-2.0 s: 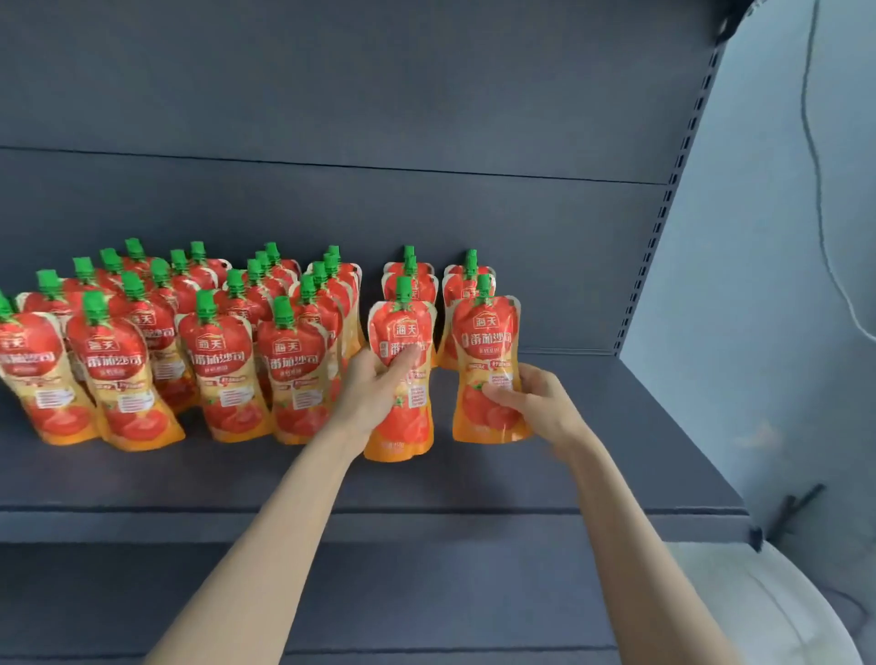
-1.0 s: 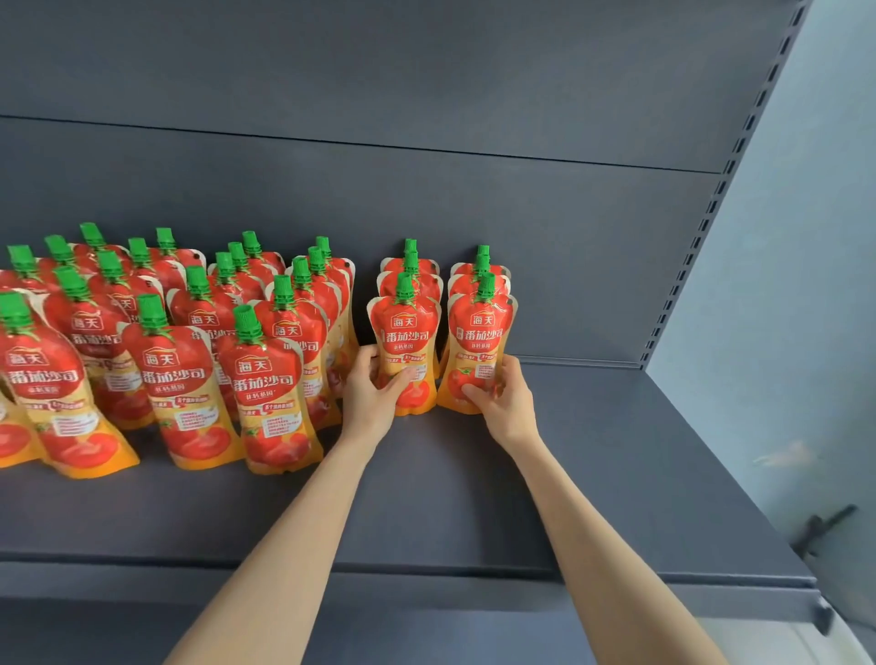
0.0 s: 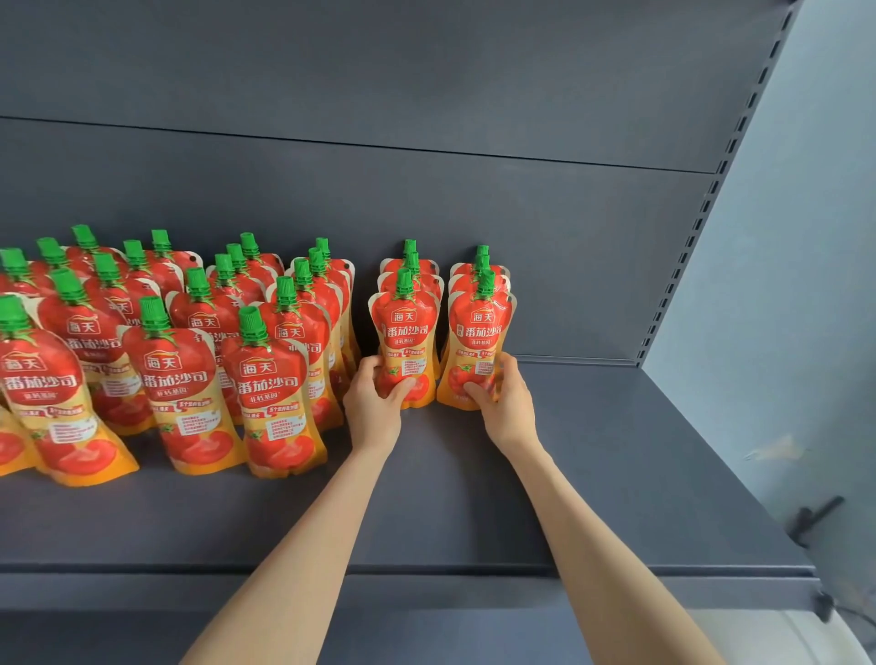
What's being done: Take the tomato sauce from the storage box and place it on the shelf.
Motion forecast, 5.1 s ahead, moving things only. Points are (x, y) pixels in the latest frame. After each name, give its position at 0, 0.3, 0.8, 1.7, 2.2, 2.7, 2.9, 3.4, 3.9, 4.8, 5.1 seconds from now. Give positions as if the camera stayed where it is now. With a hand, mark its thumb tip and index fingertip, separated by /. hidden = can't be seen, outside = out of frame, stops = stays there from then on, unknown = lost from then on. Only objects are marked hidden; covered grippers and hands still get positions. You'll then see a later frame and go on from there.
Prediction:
left hand: (414, 373)/(388, 359) (413, 376)/(387, 359) (419, 404)/(407, 379) outside outside outside outside outside outside unknown
right hand: (464, 378)/(488, 355) (465, 379)/(487, 355) (502, 407)/(512, 390) outside outside outside outside outside outside outside unknown

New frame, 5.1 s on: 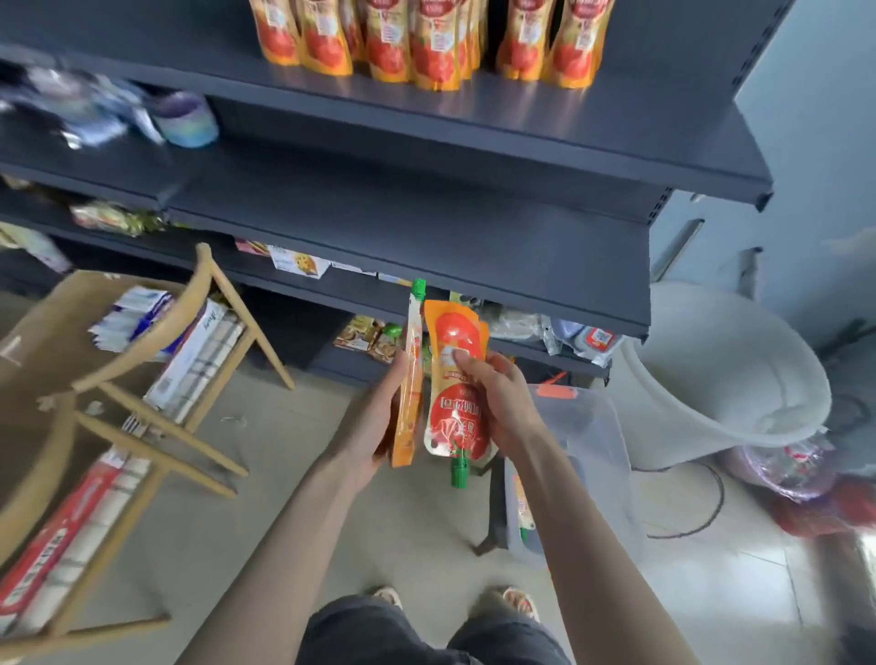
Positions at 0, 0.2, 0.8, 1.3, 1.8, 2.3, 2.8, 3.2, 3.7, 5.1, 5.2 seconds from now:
red tomato sauce pouch with green cap: (409, 380) (384, 341) (407, 174) (453, 9) outside (512, 4) (516, 8) (517, 7) (519, 5) outside outside
red tomato sauce pouch with green cap: (457, 383) (457, 332) (504, 133) (521, 41) (549, 33) (578, 12) (577, 14) (578, 13) (577, 10) outside outside
left hand: (414, 355)/(436, 367) (408, 316)/(410, 336) (437, 162)/(434, 164) (482, 16)/outside outside (527, 9)/outside (518, 51)/(497, 36) (516, 47)/(501, 34) (514, 47)/(501, 31) (525, 289)/(532, 282) (529, 333)/(534, 326)
right hand: (450, 357)/(455, 355) (448, 313)/(457, 302) (509, 128)/(520, 126) (528, 59)/(547, 51) (536, 63)/(540, 60) (565, 49)/(579, 32) (559, 69)/(586, 50) (562, 68)/(586, 52) (562, 68)/(586, 54) (581, 293)/(578, 290) (581, 340)/(580, 336)

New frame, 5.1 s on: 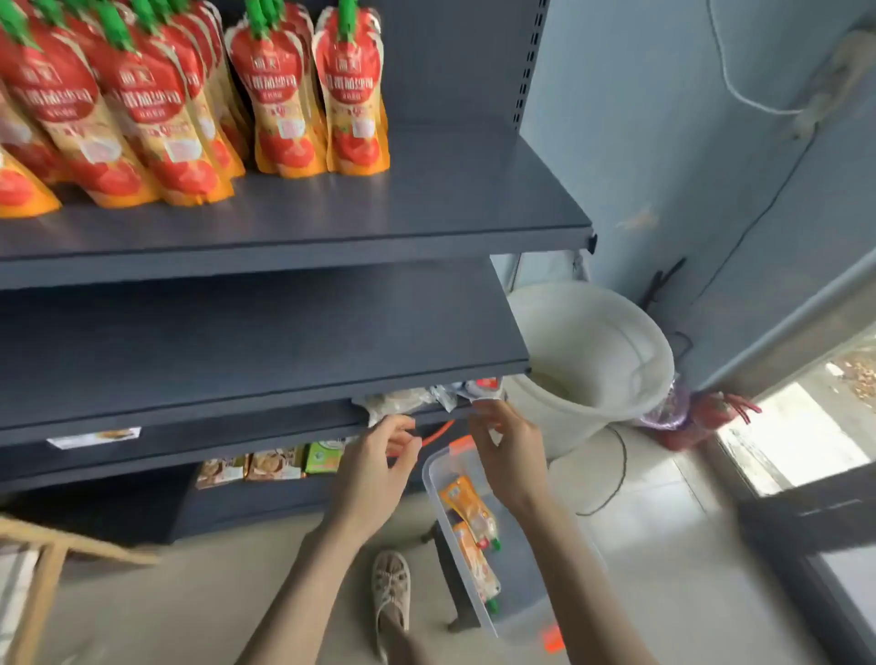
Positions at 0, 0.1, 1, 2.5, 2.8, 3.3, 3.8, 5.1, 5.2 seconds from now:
red tomato sauce pouch with green cap: (476, 562) (476, 562) (476, 562) (486, 561) (491, 564) (511, 552) (530, 557) (163, 467) (166, 423)
red tomato sauce pouch with green cap: (469, 507) (469, 507) (469, 507) (511, 536) (512, 540) (521, 531) (565, 535) (294, 423) (295, 383)
left hand: (414, 439)/(419, 427) (439, 489)/(442, 477) (499, 550)/(493, 547) (484, 548)/(479, 552) (486, 546)/(484, 545) (520, 545)/(501, 538) (551, 551)/(520, 544) (162, 438)/(130, 403) (148, 382)/(137, 361)
right hand: (476, 415)/(470, 409) (496, 465)/(491, 455) (532, 516)/(528, 516) (512, 552)/(517, 546) (511, 539)/(507, 541) (525, 538)/(515, 545) (549, 527)/(533, 532) (267, 392)/(292, 377) (270, 349)/(292, 338)

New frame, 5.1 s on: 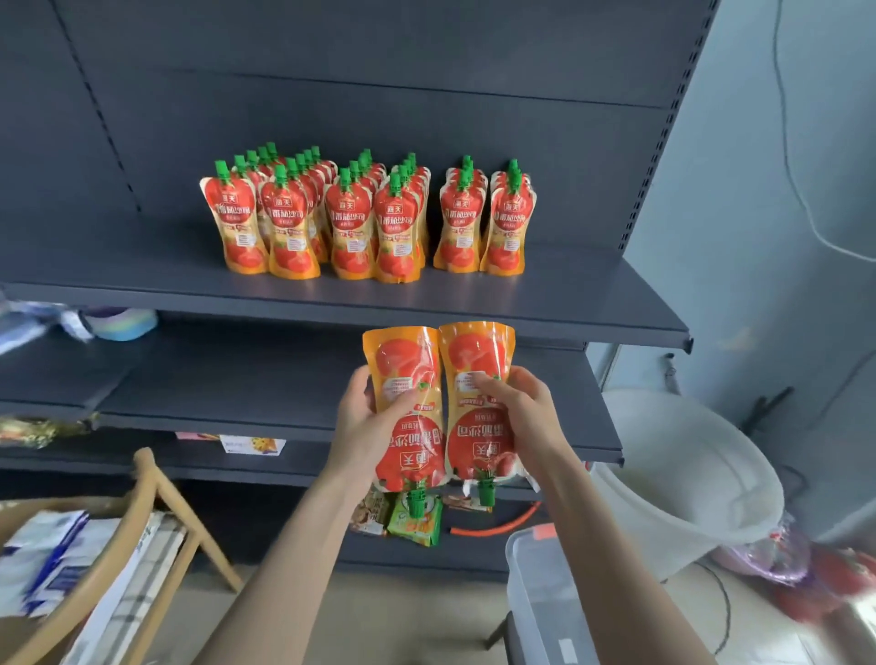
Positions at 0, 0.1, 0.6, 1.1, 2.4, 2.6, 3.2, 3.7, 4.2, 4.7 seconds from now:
red tomato sauce pouch with green cap: (407, 409) (407, 384) (438, 284) (444, 260) (443, 301) (449, 297) (462, 232) stops
red tomato sauce pouch with green cap: (479, 402) (480, 379) (504, 295) (502, 279) (493, 306) (491, 299) (519, 242) (511, 239) stops
left hand: (422, 386)/(402, 367) (417, 356)/(404, 346) (440, 271)/(416, 248) (437, 242)/(425, 236) (453, 313)/(443, 315) (453, 299)/(451, 305) (466, 250)/(457, 237) (461, 250)/(455, 234) (460, 262)/(448, 244) (459, 261)/(445, 243)
right hand: (472, 376)/(478, 375) (473, 353)/(479, 353) (503, 268)/(523, 250) (521, 242)/(529, 244) (501, 313)/(513, 320) (498, 301)/(499, 311) (507, 261)/(519, 249) (501, 258)/(512, 246) (497, 266)/(512, 249) (501, 267)/(510, 251)

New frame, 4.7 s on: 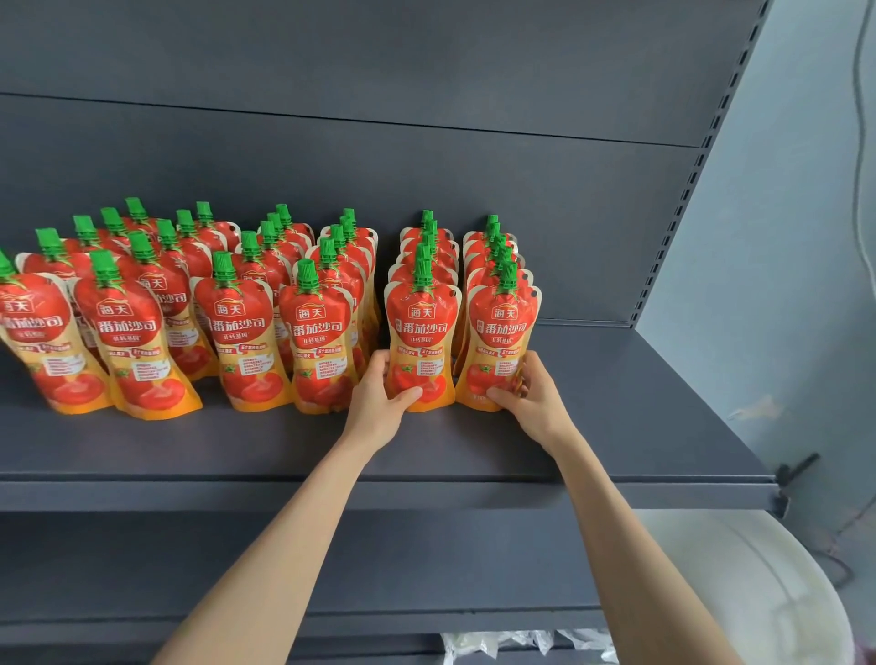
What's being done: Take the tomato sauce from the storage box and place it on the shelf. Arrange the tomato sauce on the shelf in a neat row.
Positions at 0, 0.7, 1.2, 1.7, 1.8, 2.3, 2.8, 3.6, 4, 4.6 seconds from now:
left hand: (422, 381)/(401, 350) (421, 381)/(402, 349) (421, 386)/(395, 348) (327, 391)/(296, 371) (325, 388)/(286, 363) (322, 375)/(293, 353) (330, 370)/(305, 352) (258, 376)/(204, 344) (256, 365)/(220, 339) (235, 379)/(215, 356)
right hand: (488, 387)/(499, 359) (487, 384)/(499, 356) (488, 393)/(515, 357) (436, 391)/(453, 369) (416, 390)/(441, 359) (398, 371)/(455, 346) (408, 373)/(451, 350) (321, 368)/(373, 339) (316, 368)/(363, 340) (316, 373)/(348, 354)

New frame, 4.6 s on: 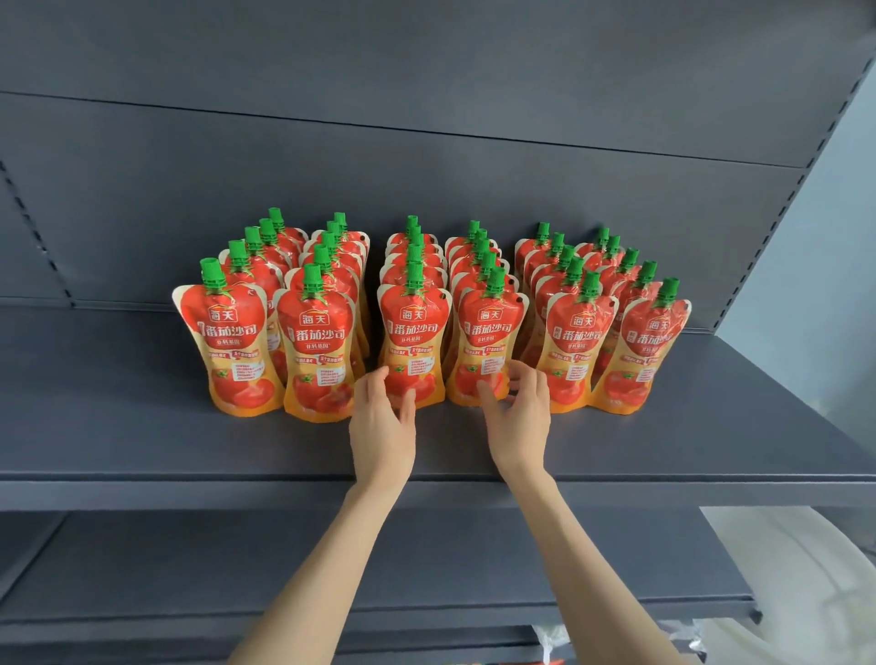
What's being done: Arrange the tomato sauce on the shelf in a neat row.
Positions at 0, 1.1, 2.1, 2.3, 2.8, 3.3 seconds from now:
left hand: (411, 385)/(385, 363) (326, 379)/(290, 356) (258, 366)/(223, 343) (262, 362)/(237, 345) (264, 362)/(232, 339) (261, 360)/(234, 336)
right hand: (482, 379)/(506, 361) (397, 372)/(439, 349) (295, 368)/(351, 332) (302, 369)/(354, 340) stops

